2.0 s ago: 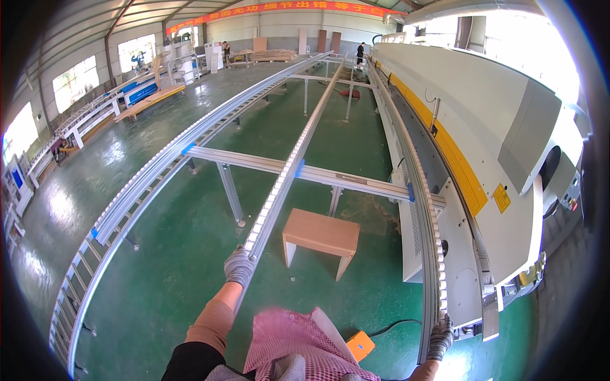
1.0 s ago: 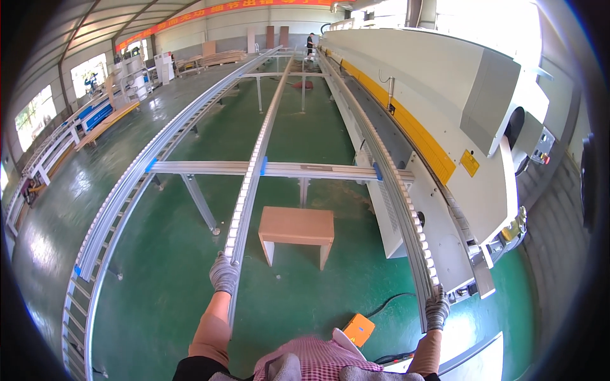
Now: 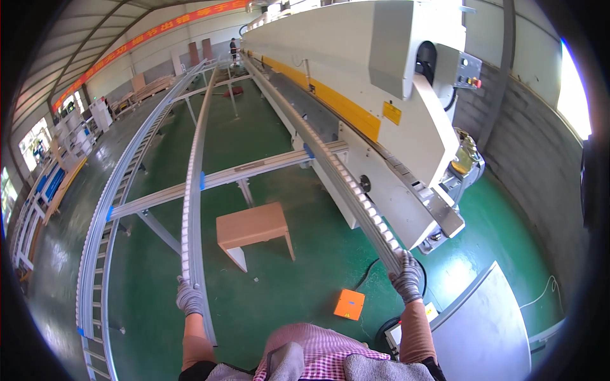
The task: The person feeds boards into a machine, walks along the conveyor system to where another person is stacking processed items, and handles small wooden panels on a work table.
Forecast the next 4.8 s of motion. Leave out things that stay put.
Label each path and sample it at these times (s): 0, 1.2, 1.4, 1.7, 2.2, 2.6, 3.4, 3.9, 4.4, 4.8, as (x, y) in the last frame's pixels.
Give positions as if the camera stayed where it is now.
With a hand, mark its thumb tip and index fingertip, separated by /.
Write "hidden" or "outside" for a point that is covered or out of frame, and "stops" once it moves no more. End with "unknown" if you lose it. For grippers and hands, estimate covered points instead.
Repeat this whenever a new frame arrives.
left hand: (196, 285)/(177, 276) (374, 247)/(367, 231) (403, 235)/(401, 226) (414, 248)/(409, 242) (407, 241)/(402, 236) (406, 240)/(399, 235) (411, 241)/(405, 237) (410, 241)/(404, 238) (409, 240)/(405, 236) (407, 240)/(403, 232)
right hand: (392, 277)/(407, 253) (393, 272)/(397, 256) (421, 291)/(416, 281) (428, 313)/(421, 307) (444, 305)/(432, 301) (451, 307)/(442, 301) (446, 302)/(434, 298) (446, 306)/(436, 303) (449, 310)/(439, 307) (454, 317)/(444, 313)

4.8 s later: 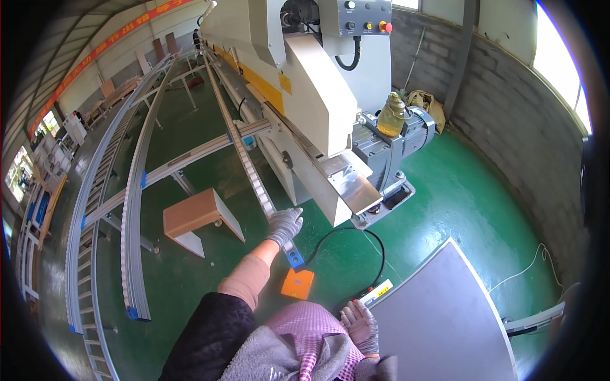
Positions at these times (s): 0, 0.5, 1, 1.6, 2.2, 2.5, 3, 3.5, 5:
small white wooden panel: hidden hidden (275, 114) (301, 137) (335, 169) (369, 231) (424, 350) (432, 371) (432, 371)
left hand: (302, 218)/(300, 210) (305, 221)/(301, 205) (303, 202)/(294, 191) (301, 151)/(302, 162) (337, 184)/(335, 185) (367, 271)/(370, 266) (387, 313)/(388, 312) (382, 243)/(386, 249) (354, 244)/(360, 246)
right hand: (368, 310)/(357, 303) (360, 308)/(350, 302) (366, 303)/(357, 298) (374, 313)/(366, 307) (382, 287)/(373, 278) (405, 291)/(388, 278) outside/(401, 378) (403, 363)/(400, 362) (326, 299)/(325, 290)

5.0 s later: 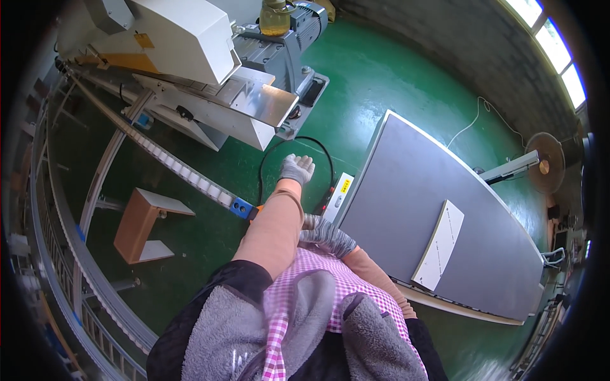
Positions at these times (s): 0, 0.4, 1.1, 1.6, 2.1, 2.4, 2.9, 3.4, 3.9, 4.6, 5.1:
small white wooden panel: hidden hidden hidden hidden hidden (111, 57) (111, 57) (172, 73) (225, 82) (395, 185) (448, 256)
left hand: (291, 157)/(299, 157) (294, 157)/(302, 157) (313, 204)/(311, 202) (302, 204)/(301, 195) (222, 158)/(222, 151) (201, 153)/(206, 147) (187, 127)/(194, 127) (196, 100)/(208, 111) (225, 101)/(228, 104) (345, 211)/(342, 205) (351, 236)/(351, 235)
right hand: (296, 234)/(290, 224) (299, 225)/(297, 221) (289, 204)/(290, 192) (340, 206)/(336, 206) (365, 228)/(363, 227) (368, 227)/(366, 226) (368, 228)/(366, 227) (366, 228)/(364, 227) (361, 229)/(359, 227) (372, 223)/(358, 212) (424, 286)/(427, 282)

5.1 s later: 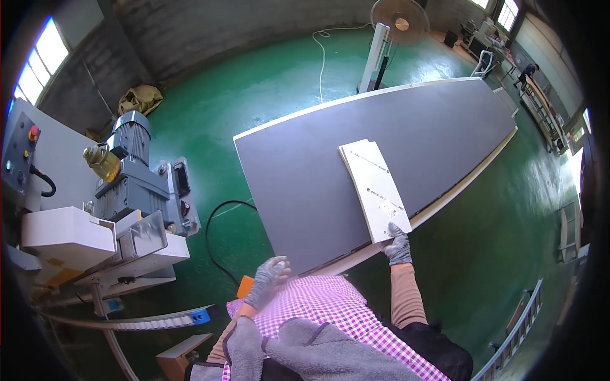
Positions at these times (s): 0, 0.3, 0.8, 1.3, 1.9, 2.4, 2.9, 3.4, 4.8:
small white wooden panel: hidden hidden hidden hidden hidden (63, 279) (63, 279) (92, 269) (378, 186)
left hand: (283, 263)/(285, 259) (269, 268)/(273, 265) (242, 273)/(241, 266) (172, 289)/(169, 284) (150, 303)/(152, 294) (122, 297)/(132, 294) (113, 283)/(128, 281) (120, 264)/(134, 264) (283, 252)/(288, 249)
right hand: (390, 224)/(390, 217) (393, 208)/(393, 205) (410, 209)/(415, 206) (300, 254)/(294, 248) (297, 262)/(292, 254) (297, 263)/(294, 255) (298, 263)/(295, 255) (299, 263)/(295, 255) (401, 216)/(398, 212)

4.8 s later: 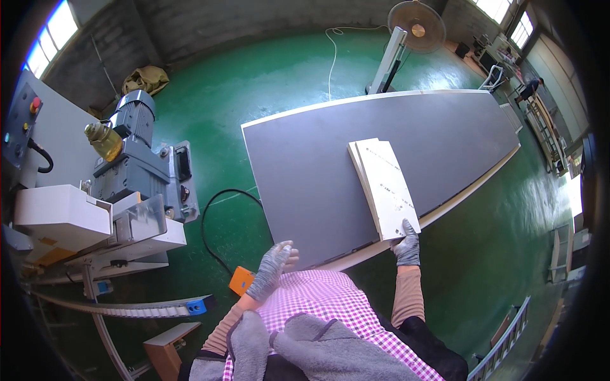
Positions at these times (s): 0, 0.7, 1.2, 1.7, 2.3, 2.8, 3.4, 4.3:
small white wooden panel: (388, 189) (373, 180) (369, 186) stops
small white wooden panel: hidden hidden hidden hidden hidden (59, 267) (59, 267) (112, 236)
left hand: (288, 246)/(292, 244) (268, 253)/(270, 251) (204, 251)/(204, 241) (150, 292)/(151, 285) (136, 288)/(137, 282) (125, 285)/(126, 280) (106, 269)/(112, 266) (129, 234)/(135, 233)
right hand: (405, 220)/(402, 216) (412, 214)/(407, 220) (370, 206)/(364, 203) (308, 226)/(306, 221) (307, 236)/(308, 231) (289, 236)/(290, 231) (291, 236)/(292, 232) (311, 245)/(309, 240)

